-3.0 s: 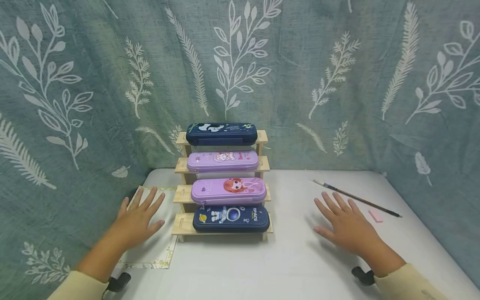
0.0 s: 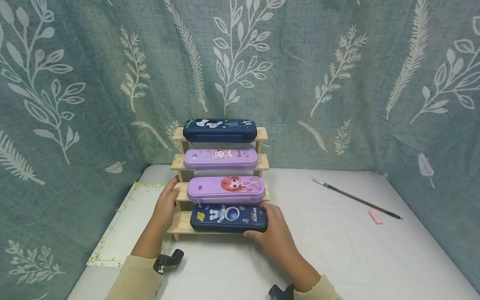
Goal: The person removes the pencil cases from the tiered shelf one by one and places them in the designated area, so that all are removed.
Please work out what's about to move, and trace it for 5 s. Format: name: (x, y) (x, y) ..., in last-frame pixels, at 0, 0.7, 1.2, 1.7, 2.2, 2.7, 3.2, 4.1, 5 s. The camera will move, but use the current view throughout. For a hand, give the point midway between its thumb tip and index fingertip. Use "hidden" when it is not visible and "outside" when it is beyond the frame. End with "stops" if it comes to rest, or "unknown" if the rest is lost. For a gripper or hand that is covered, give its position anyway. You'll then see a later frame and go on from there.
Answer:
navy astronaut pencil case: (229, 217) (233, 220) (240, 225) (250, 228) (264, 226) (279, 226) (294, 226) (312, 209) (309, 192)
right hand: (257, 214) (261, 215) (268, 221) (277, 223) (290, 222) (304, 223) (319, 224) (334, 208) (329, 190)

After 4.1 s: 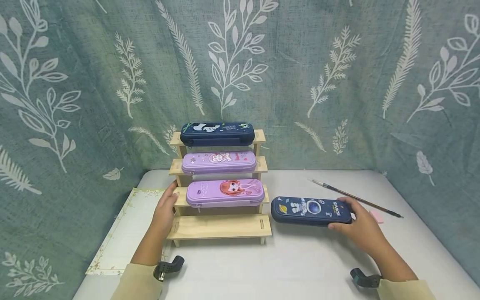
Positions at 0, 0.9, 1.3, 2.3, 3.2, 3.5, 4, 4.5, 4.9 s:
navy astronaut pencil case: (311, 210) (308, 192) stops
right hand: (334, 209) (329, 190) (328, 190) (328, 188) (301, 188) (284, 189) (260, 189) (249, 187) (243, 188)

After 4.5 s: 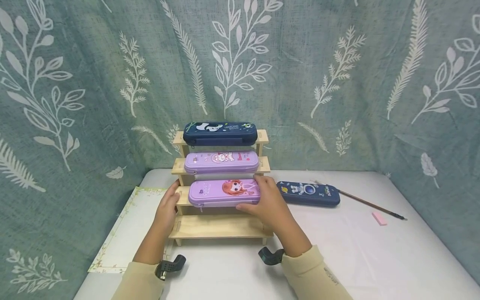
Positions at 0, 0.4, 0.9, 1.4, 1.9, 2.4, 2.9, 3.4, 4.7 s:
purple pencil case with red-haired girl: (227, 193) (226, 193) (226, 194) (228, 198) (236, 202) (249, 201) (265, 199) (285, 195) (310, 207)
right hand: (251, 188) (246, 188) (246, 189) (249, 193) (257, 197) (270, 198) (286, 197) (305, 194) (328, 205)

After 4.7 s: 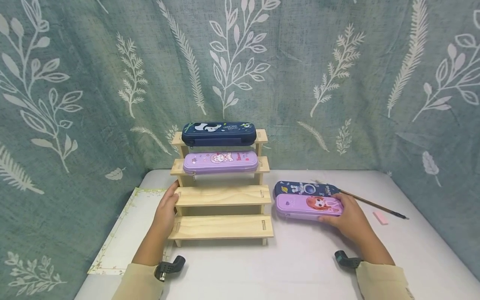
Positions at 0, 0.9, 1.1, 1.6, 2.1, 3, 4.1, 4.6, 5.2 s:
right hand: (328, 205) (329, 208) (330, 207) (330, 206) (314, 192) (254, 171) (238, 159) (238, 158) (241, 164)

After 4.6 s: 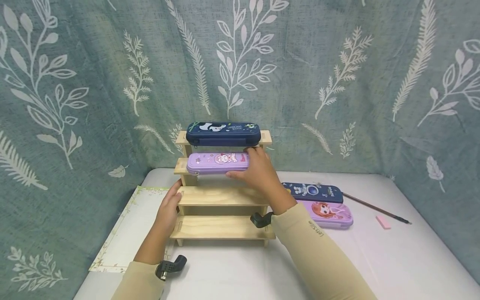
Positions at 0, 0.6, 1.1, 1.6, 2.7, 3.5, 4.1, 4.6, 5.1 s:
lilac cartoon bunny pencil case: (224, 163) (227, 166) (232, 171) (236, 175) (273, 200) (309, 210) (318, 227) (320, 233) (320, 237)
right hand: (242, 159) (245, 165) (251, 169) (256, 173) (292, 200) (328, 211) (336, 226) (338, 231) (337, 234)

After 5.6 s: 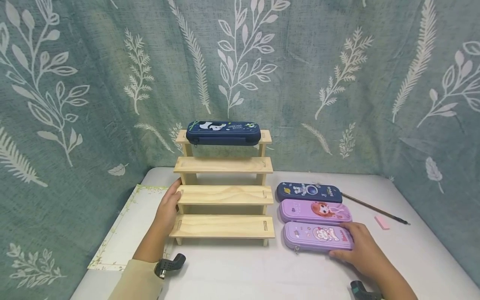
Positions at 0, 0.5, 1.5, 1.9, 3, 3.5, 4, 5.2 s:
lilac cartoon bunny pencil case: (319, 236) (320, 236) (319, 235) (304, 236) stops
right hand: (336, 235) (337, 233) (336, 233) (325, 214) (255, 137) (236, 128) (237, 133) (246, 141)

